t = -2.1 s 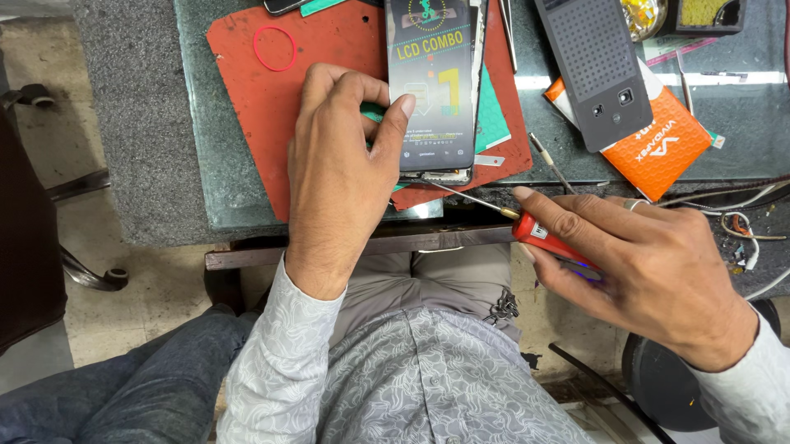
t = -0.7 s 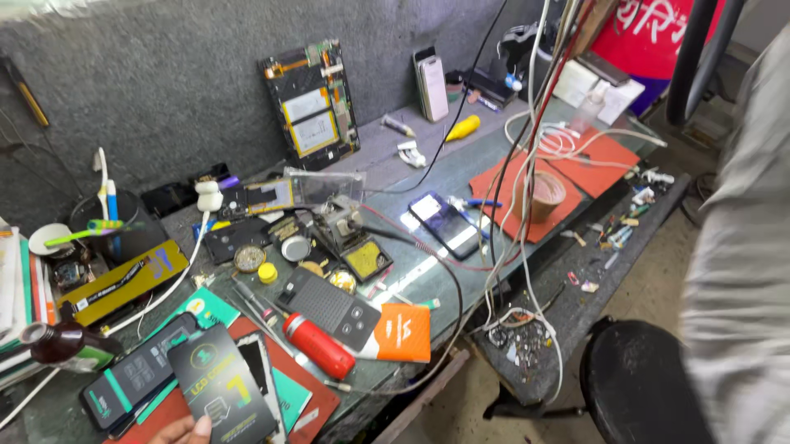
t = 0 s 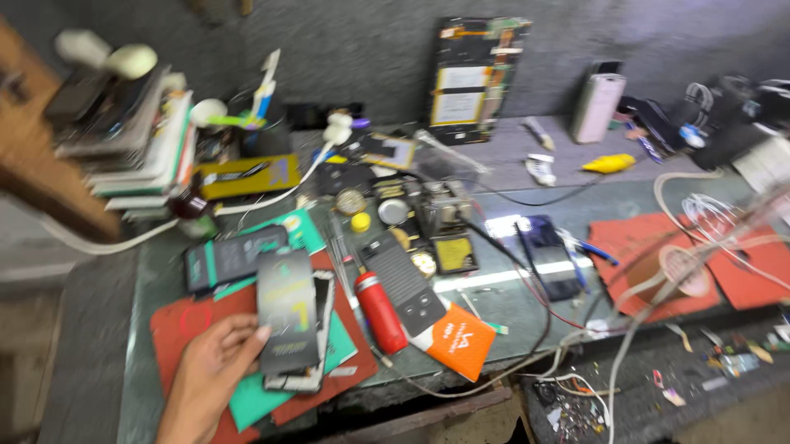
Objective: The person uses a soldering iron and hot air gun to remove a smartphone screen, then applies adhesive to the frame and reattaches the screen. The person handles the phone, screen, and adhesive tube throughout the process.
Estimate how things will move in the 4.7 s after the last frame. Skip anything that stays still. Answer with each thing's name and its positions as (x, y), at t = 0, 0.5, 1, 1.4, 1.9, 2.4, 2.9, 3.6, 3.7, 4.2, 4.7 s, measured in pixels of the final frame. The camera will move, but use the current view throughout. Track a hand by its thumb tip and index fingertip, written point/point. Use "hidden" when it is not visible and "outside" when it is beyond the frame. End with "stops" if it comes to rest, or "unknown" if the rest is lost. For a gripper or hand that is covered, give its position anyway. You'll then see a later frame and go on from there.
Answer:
black LCD Combo replacement screen: (288, 311) (297, 302) (308, 297) (312, 301) stops
black hot air gun with hose: hidden hidden hidden (346, 331) (329, 335) (331, 336) (335, 334) (345, 333) (345, 333) (355, 330) (359, 330)
left hand: (266, 330)/(267, 319) (276, 332)/(275, 322) (291, 321)/(293, 312) (299, 328)/(298, 321) (300, 333)/(299, 327) stops

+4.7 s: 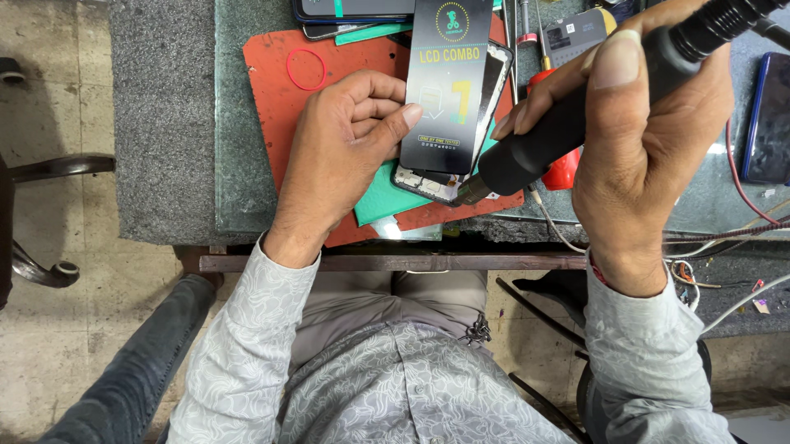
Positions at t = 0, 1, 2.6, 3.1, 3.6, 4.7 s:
red rotary glue remover tool with metal rod: (560, 166) (560, 166) (560, 166) (560, 166) (560, 166) (569, 239)
black LCD Combo replacement screen: (447, 74) (451, 78) hidden (362, 54) (422, 80) (441, 88)
black hot air gun with hose: (570, 118) (534, 108) hidden hidden hidden hidden
right hand: (627, 69)/(602, 75) (584, 65)/(569, 68) outside outside outside (582, 218)/(542, 182)

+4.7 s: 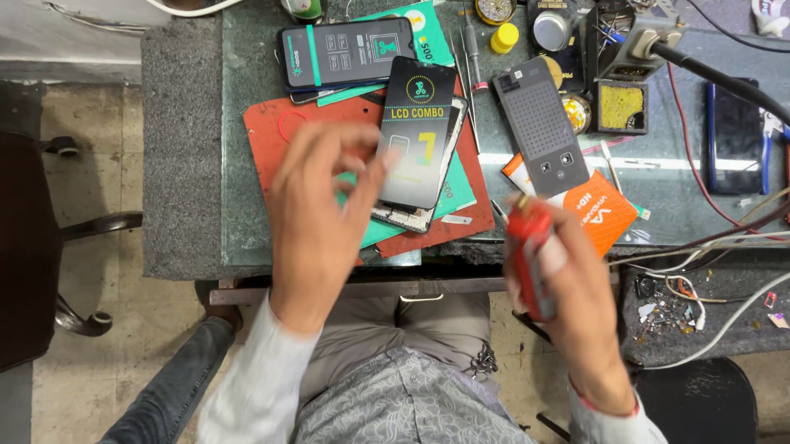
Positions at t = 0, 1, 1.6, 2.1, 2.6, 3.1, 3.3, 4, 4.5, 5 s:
red rotary glue remover tool with metal rod: (532, 257) (436, 363) (485, 323) (412, 342) (400, 349) (508, 316) (511, 289) (502, 279) (499, 283) (508, 292)
left hand: (387, 160)/(372, 145) (320, 313)/(319, 314) (133, 299)/(164, 306) (314, 276)/(348, 277) (296, 281)/(319, 294) outside/(49, 342) (126, 268)/(140, 251) (418, 279)/(416, 242) (420, 267)/(372, 255) (420, 266)/(374, 256)
right hand: (546, 237)/(514, 208) (419, 393)/(403, 316) (470, 346)/(461, 286) (399, 360)/(392, 306) (392, 365)/(376, 324) (487, 338)/(485, 283) (493, 311)/(493, 257) (498, 302)/(483, 241) (495, 307)/(478, 243) (501, 316)/(488, 253)

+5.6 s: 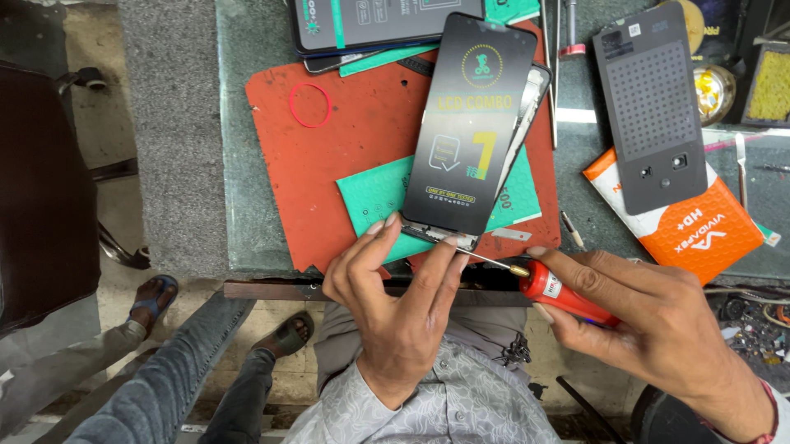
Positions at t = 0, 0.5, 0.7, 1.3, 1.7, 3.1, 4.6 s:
red rotary glue remover tool with metal rod: (567, 296) (564, 294) (565, 292) (562, 287) (563, 287) (606, 323) (553, 316)
open smartphone frame: (513, 153) (518, 146) (518, 144) (519, 143) (519, 143) (464, 238) (461, 238)
left hand: (459, 262)/(451, 242) (462, 264)/(453, 242) (462, 263)/(455, 241) (462, 263)/(458, 239) (462, 264)/(455, 238) (467, 260)/(429, 231) (464, 260)/(427, 228)
right hand: (553, 323)/(545, 249) (553, 321)/(546, 248) (554, 319)/(547, 247) (550, 314)/(545, 243) (554, 315)/(547, 245) (590, 344)/(590, 270) (534, 335)/(544, 266)

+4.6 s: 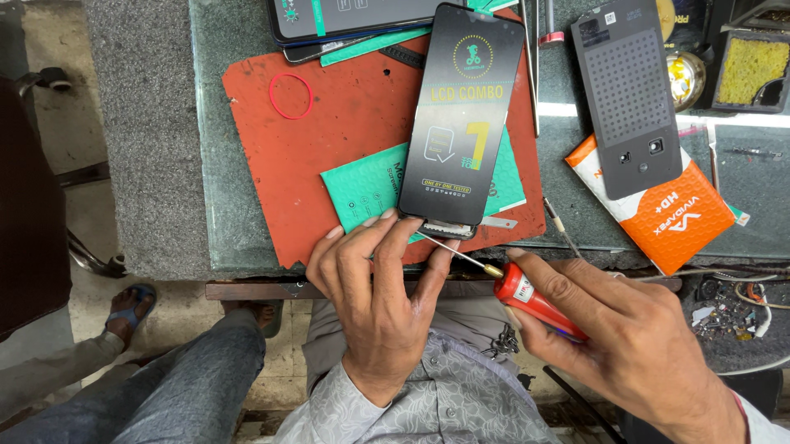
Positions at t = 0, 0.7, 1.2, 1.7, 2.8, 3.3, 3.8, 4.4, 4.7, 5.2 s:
red rotary glue remover tool with metal rod: (539, 303) (523, 305) (524, 313) (504, 340) (564, 205) (571, 225) (594, 198) (672, 191) (619, 174) (660, 174)
black LCD Combo replacement screen: (462, 115) (464, 124) (462, 132) (458, 132) (461, 126) (465, 131) (463, 133) (466, 131) (466, 131) (472, 124)
open smartphone frame: (447, 229) (418, 126) (416, 124) (415, 115) (421, 84) (458, 139) (460, 140) (477, 158) (473, 152) (464, 151)
left hand: (450, 252)/(413, 221) (449, 246)/(407, 217) (445, 254)/(389, 212) (395, 280)/(397, 272) (490, 211)/(419, 115) (462, 211)/(432, 80) (453, 210)/(435, 67) (457, 201)/(413, 55) (456, 206)/(428, 64) (457, 205)/(429, 67)
right hand: (521, 323)/(529, 255) (498, 315)/(508, 259) (497, 325)/(505, 271) (481, 353)/(485, 297) (618, 152)/(530, 133) (626, 175)/(536, 151) (665, 146)/(571, 113) (757, 138)/(645, 121) (680, 117)/(600, 105) (759, 96)/(605, 85)

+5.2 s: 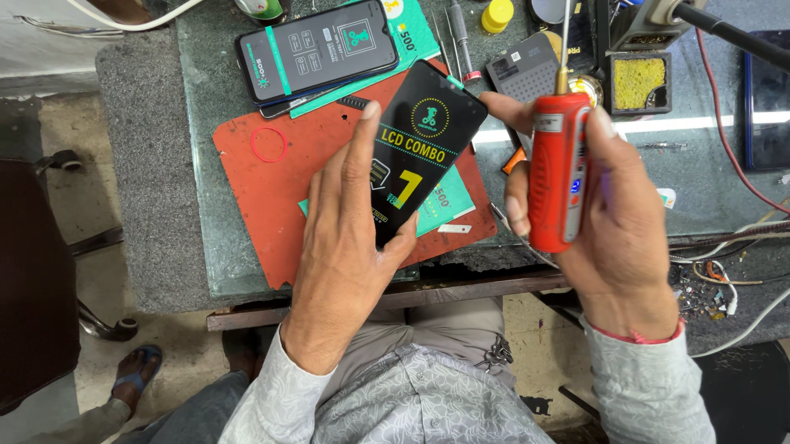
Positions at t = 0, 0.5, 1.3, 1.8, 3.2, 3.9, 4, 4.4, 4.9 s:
red rotary glue remover tool with metal rod: (559, 173) (506, 132) (518, 239) (524, 246) (533, 251) (524, 267) (523, 268) (513, 282) (505, 285)
black LCD Combo replacement screen: (413, 153) (370, 208) (310, 233) (346, 256) (357, 260) (347, 254) (346, 254) (348, 248) (352, 241)
open smartphone frame: (416, 176) (412, 157) (386, 207) (407, 211) (408, 217) (411, 215) (411, 216) (412, 215) (419, 213)
left hand: (416, 221)/(367, 114) (393, 257)/(297, 146) (333, 270)/(278, 137) (294, 261)/(321, 154) (301, 271)/(327, 159) stops
right hand: (605, 106)/(507, 111) (473, 144)/(510, 106) (484, 258)/(503, 209) (531, 273)/(492, 209) (541, 272)/(497, 219) (529, 293)/(485, 229) (529, 296)/(489, 233) (520, 307)/(492, 244) (509, 313)/(484, 243)

